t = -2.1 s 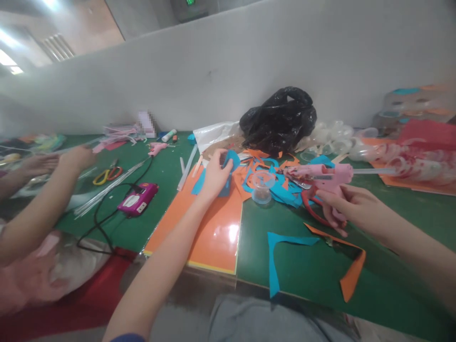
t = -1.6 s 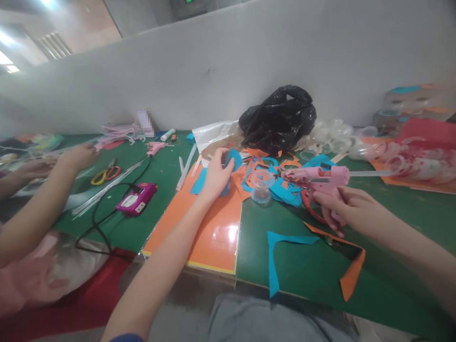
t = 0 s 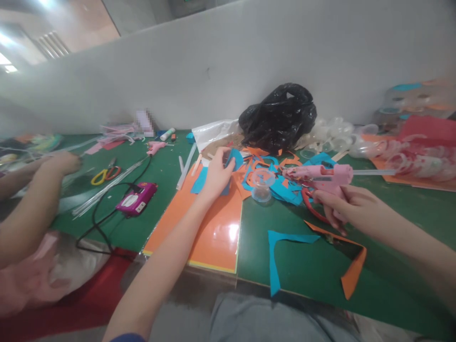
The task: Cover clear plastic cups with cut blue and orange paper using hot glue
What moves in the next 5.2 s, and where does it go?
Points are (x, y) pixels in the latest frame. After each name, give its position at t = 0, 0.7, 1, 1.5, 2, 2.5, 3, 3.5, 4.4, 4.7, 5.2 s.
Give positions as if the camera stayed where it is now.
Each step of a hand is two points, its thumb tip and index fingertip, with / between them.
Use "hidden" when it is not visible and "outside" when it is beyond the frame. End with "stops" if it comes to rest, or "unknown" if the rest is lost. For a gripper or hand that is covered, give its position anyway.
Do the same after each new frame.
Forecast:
pink hot glue gun: (328, 178) (327, 178) (328, 178) (326, 173) (305, 166) (303, 167) (304, 167) (305, 168) (309, 164) (300, 171) (299, 174)
right hand: (309, 195)/(332, 217) (310, 193)/(331, 217) (310, 194)/(330, 216) (305, 190)/(329, 214) (291, 181)/(312, 196) (290, 182)/(312, 198) (290, 182)/(311, 198) (291, 184)/(314, 199) (292, 179)/(319, 197) (288, 188)/(312, 204) (288, 192)/(310, 208)

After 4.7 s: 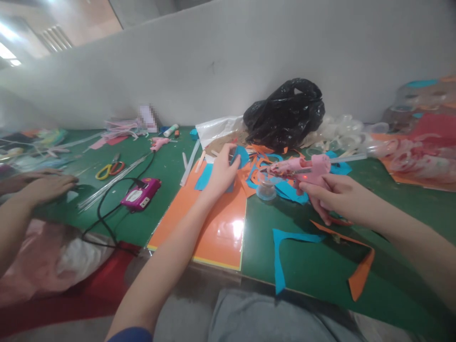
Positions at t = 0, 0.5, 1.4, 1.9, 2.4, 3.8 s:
pink hot glue gun: (308, 169) (306, 172) (305, 174) (307, 173) hidden (333, 185)

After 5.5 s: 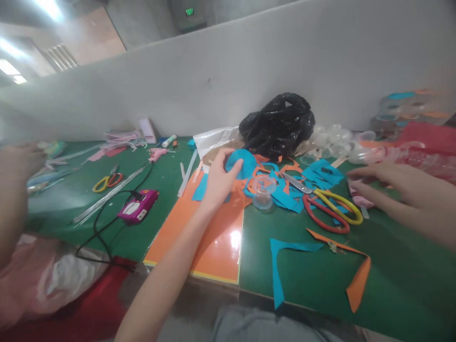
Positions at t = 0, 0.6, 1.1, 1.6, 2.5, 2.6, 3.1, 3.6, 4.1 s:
round blue paper cutout: (242, 164) (266, 172) (264, 179) (264, 183) (264, 183) (264, 184) (260, 184) stops
left hand: (241, 161)/(237, 156) (257, 165)/(254, 162) (252, 168)/(251, 171) (254, 172)/(252, 175) stops
right hand: (354, 188)/(347, 183) (276, 162)/(289, 178) (274, 171)/(289, 184) (274, 175)/(288, 188) (277, 177)/(283, 190) (278, 174)/(284, 187) (258, 193)/(255, 175) (253, 201)/(254, 178) (254, 203)/(254, 177)

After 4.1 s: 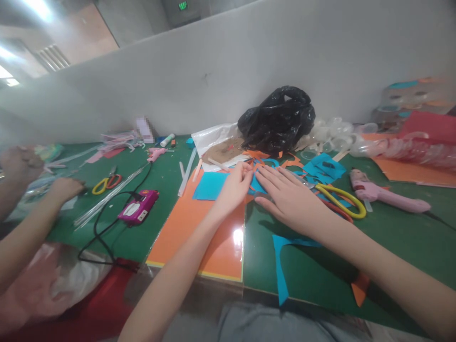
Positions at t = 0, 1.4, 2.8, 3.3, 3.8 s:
left hand: (252, 171)/(252, 173) (252, 173)/(252, 174) (252, 173)/(253, 175) (252, 172)/(253, 175) (243, 160)/(247, 169)

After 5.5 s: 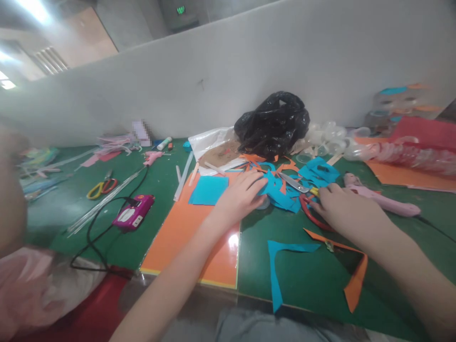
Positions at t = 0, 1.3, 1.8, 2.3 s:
right hand: (313, 197)/(319, 206) (317, 193)/(321, 204) (310, 200)/(316, 204) (330, 198)/(331, 206)

